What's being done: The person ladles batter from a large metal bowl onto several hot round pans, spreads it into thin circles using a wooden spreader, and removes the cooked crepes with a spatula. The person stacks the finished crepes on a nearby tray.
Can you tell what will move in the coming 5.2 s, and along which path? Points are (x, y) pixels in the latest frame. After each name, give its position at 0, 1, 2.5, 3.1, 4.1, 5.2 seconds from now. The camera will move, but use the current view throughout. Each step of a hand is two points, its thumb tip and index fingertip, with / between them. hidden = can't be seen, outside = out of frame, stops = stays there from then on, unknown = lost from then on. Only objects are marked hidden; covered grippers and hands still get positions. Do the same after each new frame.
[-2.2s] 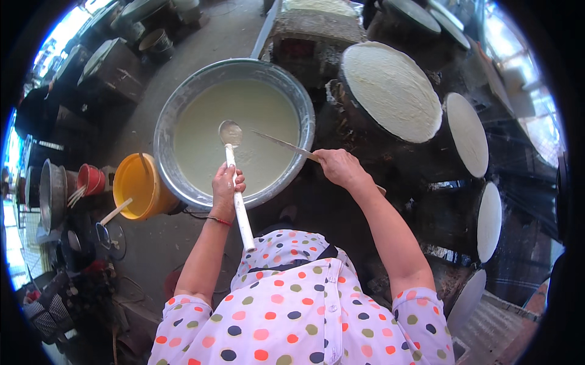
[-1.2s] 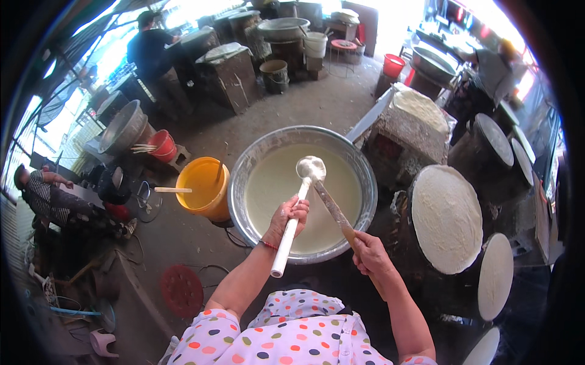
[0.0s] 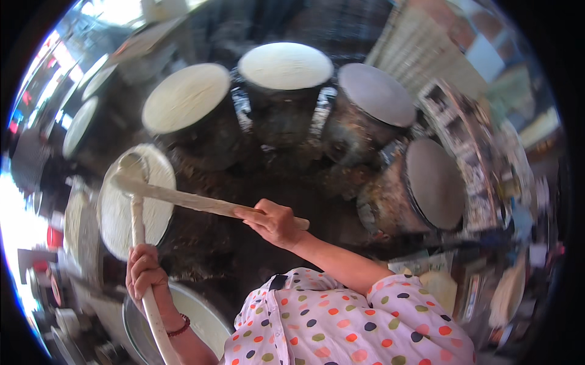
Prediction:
metal ladle with white handle: (140, 251) (435, 212) (428, 160) (418, 152) (399, 149) (393, 163)
long flat wooden spreader: (210, 205) (440, 243) (434, 195) (428, 186) (436, 193) (431, 183)
left hand: (127, 250)/(131, 260) (440, 214)/(445, 205) (429, 164)/(431, 154) (421, 154)/(420, 146) (404, 149)/(398, 139) (399, 165)/(389, 149)
right hand: (249, 220)/(238, 210) (426, 263)/(434, 259) (427, 202)/(430, 200) (422, 200)/(425, 198) (439, 215)/(439, 211) (438, 199)/(436, 193)

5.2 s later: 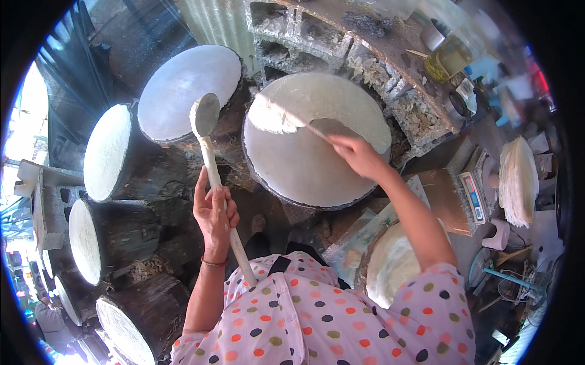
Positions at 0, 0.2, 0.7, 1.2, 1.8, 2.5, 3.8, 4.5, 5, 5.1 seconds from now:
metal ladle with white handle: (217, 185) (215, 189) (217, 189) (173, 183) (144, 191) (158, 192) (192, 184) (199, 182) (192, 186) (190, 184)
long flat wooden spreader: (315, 131) (337, 151) (353, 154) (263, 181) (260, 209) (316, 225) (363, 202) (348, 172) (311, 176) (326, 189)
left hand: (220, 186)/(206, 168) (219, 191)/(206, 173) (221, 192)/(209, 171) (174, 190)/(169, 167) (141, 195)/(143, 173) (156, 195)/(156, 168) (191, 187)/(191, 161) (198, 185)/(198, 161) (192, 186)/(193, 161) (190, 184)/(192, 159)
right hand: (337, 146)/(333, 136) (365, 172)/(359, 161) (365, 187)/(362, 177) (260, 182)/(264, 170) (255, 218)/(249, 217) (310, 236)/(304, 239) (362, 230)/(364, 232) (345, 198)/(352, 187) (307, 201)/(314, 190) (320, 208)/(329, 197)

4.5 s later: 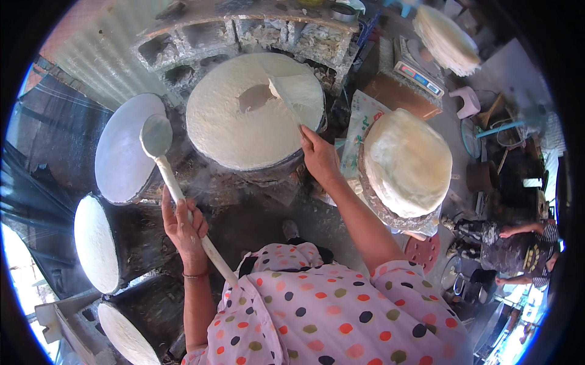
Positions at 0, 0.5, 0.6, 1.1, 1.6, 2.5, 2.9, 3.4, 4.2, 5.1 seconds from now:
metal ladle with white handle: (179, 201) (175, 206) (172, 207) (216, 152) (224, 177) (143, 254) (136, 329) outside outside outside
long flat wooden spreader: (294, 119) (267, 140) (286, 142) (295, 145) (279, 139) (255, 200) (122, 257) (161, 359) outside (558, 171)
thin round cooked crepe: outside outside outside outside outside outside outside outside outside (493, 228)
left hand: (180, 202)/(168, 186) (174, 205)/(164, 187) (172, 205)/(163, 187) (216, 137)/(205, 123) (207, 149)/(213, 157) (125, 249)/(127, 249) (122, 332)/(120, 326) outside outside outside
right hand: (307, 140)/(307, 128) (278, 162)/(278, 150) (293, 160)/(293, 147) (316, 170)/(313, 158) (290, 165)/(290, 145) (265, 217)/(253, 206) (154, 272)/(151, 272) (169, 357)/(170, 356) outside (547, 207)/(545, 204)

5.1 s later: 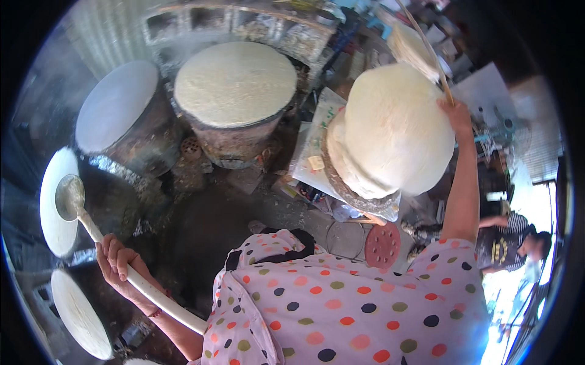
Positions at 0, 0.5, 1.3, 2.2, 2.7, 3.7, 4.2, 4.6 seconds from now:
metal ladle with white handle: (119, 263) (114, 247) (156, 232) (290, 295) (276, 281) (267, 349) (124, 232) (154, 84)
long flat wooden spreader: (437, 68) (340, 155) (350, 95) (234, 294) (248, 289) (211, 338) (147, 193) (205, 85)
thin round cooked crepe: (399, 128) (372, 153) (378, 140) stops
left hand: (100, 248)/(108, 255) (96, 233)/(102, 241) (138, 225)/(142, 232) (288, 301)/(288, 303) (277, 289)/(277, 288) (269, 359)/(264, 355) (117, 234)/(116, 226) (147, 74)/(151, 72)
right hand: (440, 96)/(443, 100) (360, 178)/(362, 171) (335, 130)/(332, 123) (229, 292)/(232, 293) (233, 284)/(237, 283) (201, 315)/(201, 328) (173, 176)/(161, 174) (206, 95)/(208, 91)

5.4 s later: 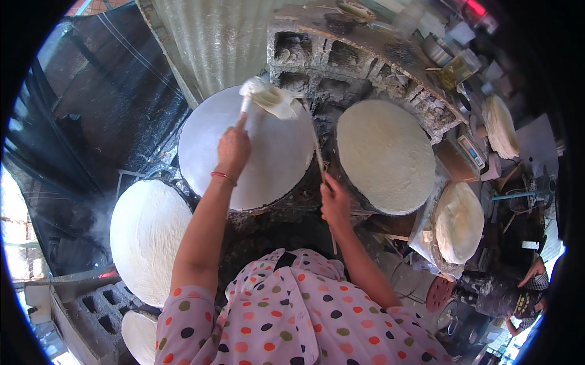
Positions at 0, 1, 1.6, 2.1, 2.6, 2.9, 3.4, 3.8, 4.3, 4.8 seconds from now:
metal ladle with white handle: (239, 128) (211, 165) (202, 178) (195, 188) (197, 202) (215, 215) (225, 227) (229, 237) (235, 250) (213, 281)
long flat wooden spreader: (321, 169) (268, 141) (260, 132) (248, 139) (243, 151) (241, 125) (241, 146) (249, 161) (272, 170) (292, 192)
left hand: (244, 133)/(242, 114) (215, 162)/(205, 147) (195, 168)/(194, 158) (197, 181)/(203, 168) (202, 190)/(207, 177) (218, 201)/(216, 187) (228, 211)/(222, 199) (231, 223)/(224, 210) (237, 235)/(228, 220) (215, 271)/(213, 252)
right hand: (320, 186)/(321, 175) (276, 156)/(275, 145) (276, 146)/(273, 137) (268, 149)/(265, 143) (274, 152)/(265, 145) (261, 130)/(254, 125) (265, 141)/(255, 139) (283, 153)/(272, 151) (312, 161)/(301, 158) (311, 213)/(302, 199)

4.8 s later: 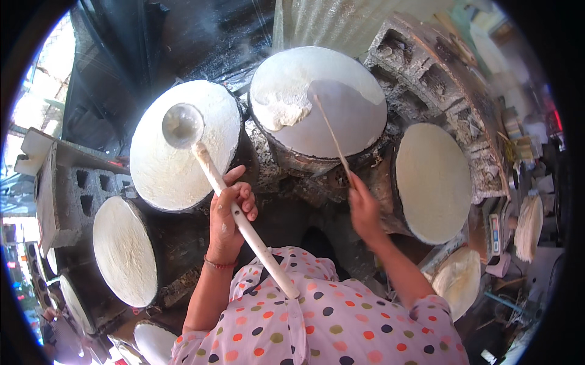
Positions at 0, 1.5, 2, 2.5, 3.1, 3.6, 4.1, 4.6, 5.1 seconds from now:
metal ladle with white handle: (225, 196) (213, 234) (233, 225) (244, 208) (232, 201) (244, 197) (235, 192) (270, 128) (302, 154)
long flat wooden spreader: (343, 160) (325, 182) (330, 181) (361, 165) (383, 130) (342, 134) (339, 136) (344, 130) (317, 143)
left hand: (235, 185)/(242, 169) (222, 228)/(231, 205) (243, 215)/(252, 192) (255, 198)/(263, 177) (242, 192)/(248, 172) (254, 187)/(262, 169) (244, 175)/(250, 160) (280, 112)/(275, 108) (304, 136)/(304, 127)
right hand: (349, 189)/(348, 171) (326, 200)/(325, 202) (350, 207)/(351, 206) (366, 195)/(368, 196) (379, 142)/(380, 134) (341, 151)/(343, 139) (343, 159)/(344, 148) (356, 147)/(351, 138) (330, 168)/(329, 154)

